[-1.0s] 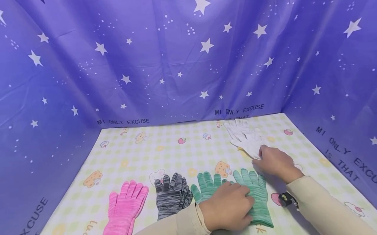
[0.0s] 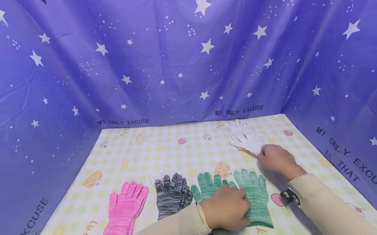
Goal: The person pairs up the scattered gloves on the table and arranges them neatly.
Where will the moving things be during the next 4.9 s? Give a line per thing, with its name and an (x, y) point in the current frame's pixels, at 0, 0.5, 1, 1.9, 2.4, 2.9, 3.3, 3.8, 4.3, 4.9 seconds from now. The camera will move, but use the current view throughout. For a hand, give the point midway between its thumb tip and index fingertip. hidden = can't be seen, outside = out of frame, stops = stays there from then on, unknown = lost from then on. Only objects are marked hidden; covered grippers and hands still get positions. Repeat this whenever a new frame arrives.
white glove with yellow cuff: (254, 143) (256, 138) (260, 139) (284, 145) (285, 165) (290, 170) (293, 171) (293, 164) (269, 133) (263, 147)
left hand: (253, 219) (253, 218) (252, 211) (253, 214) (258, 212) (258, 216) (257, 219) (257, 220) (252, 218) (240, 213)
right hand: (268, 158) (276, 148) (281, 143) (303, 140) (304, 167) (311, 178) (313, 182) (307, 159) (284, 133) (273, 166)

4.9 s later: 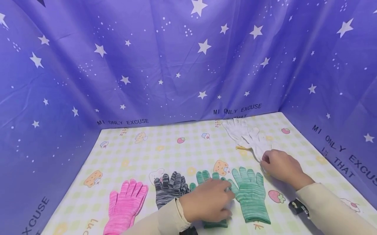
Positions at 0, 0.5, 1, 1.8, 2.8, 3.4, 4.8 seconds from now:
green knit glove: (251, 192) (251, 192) (249, 193) (237, 178) (212, 187) (210, 189) (212, 197)
white glove with yellow cuff: (259, 145) (264, 153) stops
left hand: (236, 210) (209, 187) (205, 189) (196, 178) (197, 180) (194, 182) (215, 200)
right hand: (269, 164) (269, 194) (266, 198) (253, 179) (227, 186) (224, 189) (225, 197)

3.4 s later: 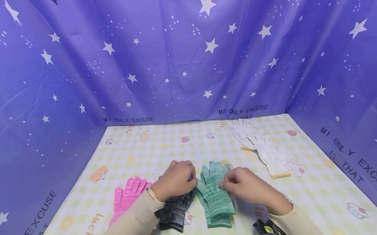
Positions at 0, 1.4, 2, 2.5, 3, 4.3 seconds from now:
green knit glove: (216, 189) (218, 197) (221, 199) (222, 198) (223, 205) (223, 205)
white glove with yellow cuff: (272, 155) (272, 155) (272, 155) (272, 155) (272, 155) (266, 148)
left hand: (199, 181) (220, 200) (222, 206) (222, 206) (221, 198) (223, 191)
right hand: (230, 189) (231, 197) (229, 200) (229, 199) (243, 181) (278, 161)

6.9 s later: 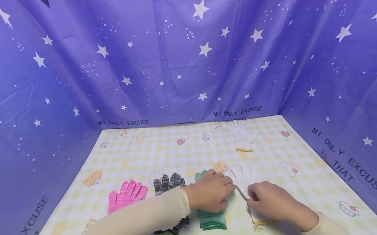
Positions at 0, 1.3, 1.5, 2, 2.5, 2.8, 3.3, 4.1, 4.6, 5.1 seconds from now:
white glove with yellow cuff: (250, 183) (254, 190) stops
white glove with yellow cuff: (242, 136) (242, 136) (242, 136) (242, 135) (242, 138) (246, 142) (246, 143) (248, 141) (261, 142) (277, 145)
left hand: (235, 197) (241, 205) (241, 204) stops
right hand: (257, 203) (248, 155) (250, 146) (249, 147) (256, 149) (260, 151) (261, 149) (264, 141) (276, 136) (291, 138)

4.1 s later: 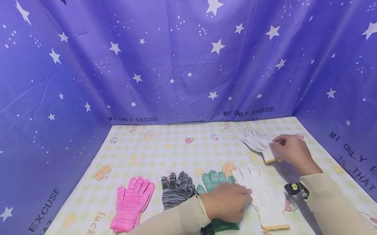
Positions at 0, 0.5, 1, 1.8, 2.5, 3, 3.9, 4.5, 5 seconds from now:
white glove with yellow cuff: (261, 144) (276, 145) (293, 149) (308, 180) (310, 186) (312, 186) (311, 185) (311, 184) (314, 179)
right hand: (277, 143) (290, 139) (308, 142) (329, 182) (331, 197) (336, 206) unknown

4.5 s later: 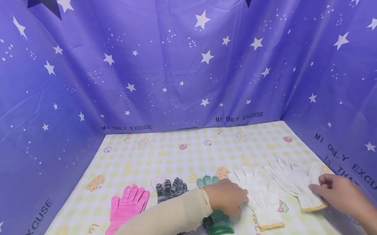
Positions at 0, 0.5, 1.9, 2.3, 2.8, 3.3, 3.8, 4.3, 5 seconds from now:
white glove with yellow cuff: (299, 183) (300, 177) (264, 165) (258, 170) (257, 184) (258, 191) (259, 195) (258, 193) (257, 192)
left hand: (247, 210) (247, 210) (248, 185) (244, 186) (240, 195) (241, 200) (237, 199) (246, 176) (246, 169)
right hand: (322, 188) (319, 174) (280, 160) (272, 165) (273, 182) (278, 193) (281, 198) (266, 178) (260, 167)

